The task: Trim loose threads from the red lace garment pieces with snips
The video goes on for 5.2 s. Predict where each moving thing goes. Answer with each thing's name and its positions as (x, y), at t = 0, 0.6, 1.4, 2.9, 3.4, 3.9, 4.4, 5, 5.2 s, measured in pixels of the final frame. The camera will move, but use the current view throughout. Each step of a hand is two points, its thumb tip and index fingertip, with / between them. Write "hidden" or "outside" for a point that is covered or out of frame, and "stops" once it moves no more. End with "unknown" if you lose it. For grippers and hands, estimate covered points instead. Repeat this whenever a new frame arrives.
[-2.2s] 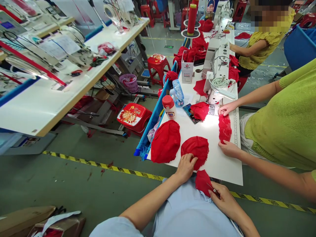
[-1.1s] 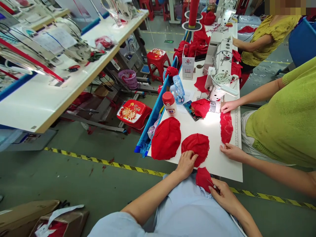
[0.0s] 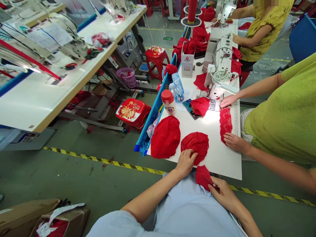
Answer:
long red fabric strip: (203, 177) (203, 177) (203, 178) (249, 229) (243, 227) (234, 223) (223, 217) (215, 219) (218, 229)
small metal thread snips: (215, 186) (215, 186) (215, 187) (266, 235) outside (251, 236) (240, 234) (237, 234) outside
left hand: (191, 158)/(197, 153) (191, 158)/(197, 153) (191, 157)/(198, 153) (205, 178)/(212, 176) (198, 156)/(203, 152) (189, 137)/(191, 134) (191, 139)/(195, 134) (217, 180)/(220, 181) (216, 191)/(214, 204)
right hand: (207, 184)/(204, 187) (207, 183)/(205, 188) (207, 185)/(204, 188) (258, 229)/(247, 219) (251, 229)/(243, 219) unknown

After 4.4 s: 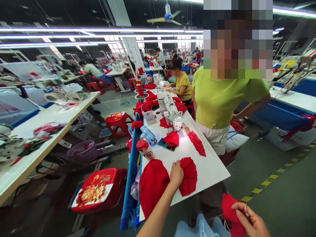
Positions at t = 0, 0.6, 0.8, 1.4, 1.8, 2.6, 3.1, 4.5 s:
long red fabric strip: (232, 212) (225, 217) (230, 222) (221, 200) (213, 191) (210, 192) (210, 191) (208, 189)
small metal thread snips: (247, 213) (241, 211) (245, 213) (236, 207) (233, 203) (236, 200) (237, 199) (243, 200)
left hand: (178, 169)/(180, 162) (214, 187)/(218, 187) (218, 196)/(225, 212) (214, 191)/(215, 187) (202, 180)/(205, 176) (188, 177)/(194, 172) (189, 177)/(194, 172) (191, 178)/(190, 178)
right hand: (235, 208)/(232, 209) (230, 211)/(227, 214) (233, 211)/(229, 213) (224, 209)/(221, 201) (224, 206)/(224, 206) (224, 199)/(226, 201) (226, 196)/(227, 202) (230, 194)/(230, 195)

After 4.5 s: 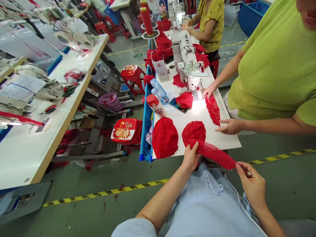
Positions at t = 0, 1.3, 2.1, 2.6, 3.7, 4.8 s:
long red fabric strip: (214, 154) (211, 159) (220, 162) (218, 160) (225, 178) (248, 180)
small metal thread snips: (249, 172) (234, 170) (241, 167) (245, 169) (242, 188) (272, 199)
left hand: (199, 141)/(198, 141) (204, 142)/(203, 141) (200, 140)/(207, 143) (202, 144)/(206, 143) (197, 133)/(198, 128) (194, 131)/(195, 129)
right hand: (237, 164)/(236, 164) (222, 168)/(223, 169) (229, 162)/(229, 165) (232, 163)/(232, 164) (230, 176)/(228, 178) (256, 183)/(256, 191)

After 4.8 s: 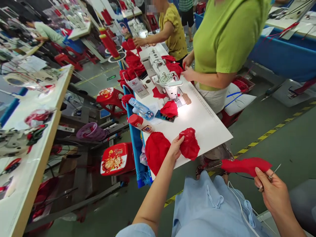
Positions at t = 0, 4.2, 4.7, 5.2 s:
red lace cup piece: (189, 144) (302, 149) (299, 146) (298, 125)
left hand: (186, 136)/(187, 134) (307, 143)/(299, 143) (304, 140)/(295, 141) unknown

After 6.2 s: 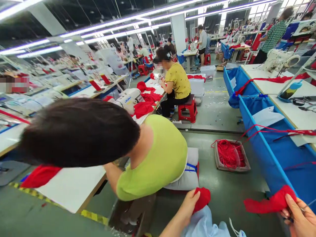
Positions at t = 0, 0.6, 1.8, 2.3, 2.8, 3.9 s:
long red fabric strip: (273, 203) (239, 128) (223, 88) (219, 73) (214, 70) (203, 57)
small metal thread snips: (303, 209) hidden (229, 85) (224, 71) (218, 66) (205, 55)
red lace cup piece: (201, 198) (201, 149) (196, 99) (202, 89) (208, 81) (204, 59)
left hand: (202, 192)/(206, 193) (200, 144)/(200, 148) (196, 94)/(196, 100) (201, 85)/(201, 91) (209, 78)/(208, 82) (202, 56)/(202, 60)
right hand: (282, 196)/(289, 202) (245, 119)/(245, 126) (224, 83)/(226, 89) (221, 69)/(222, 74) (215, 65)/(215, 70) (203, 54)/(203, 58)

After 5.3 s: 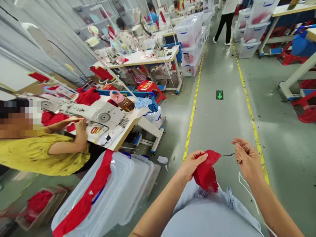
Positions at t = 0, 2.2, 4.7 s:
long red fabric strip: (209, 161) (222, 34) hidden
small metal thread snips: (239, 159) (226, 32) hidden
red lace cup piece: (206, 178) (219, 35) hidden
left hand: (208, 154)/(206, 158) (216, 31)/(219, 31) unknown
right hand: (234, 143)/(233, 143) (224, 31)/(222, 37) unknown

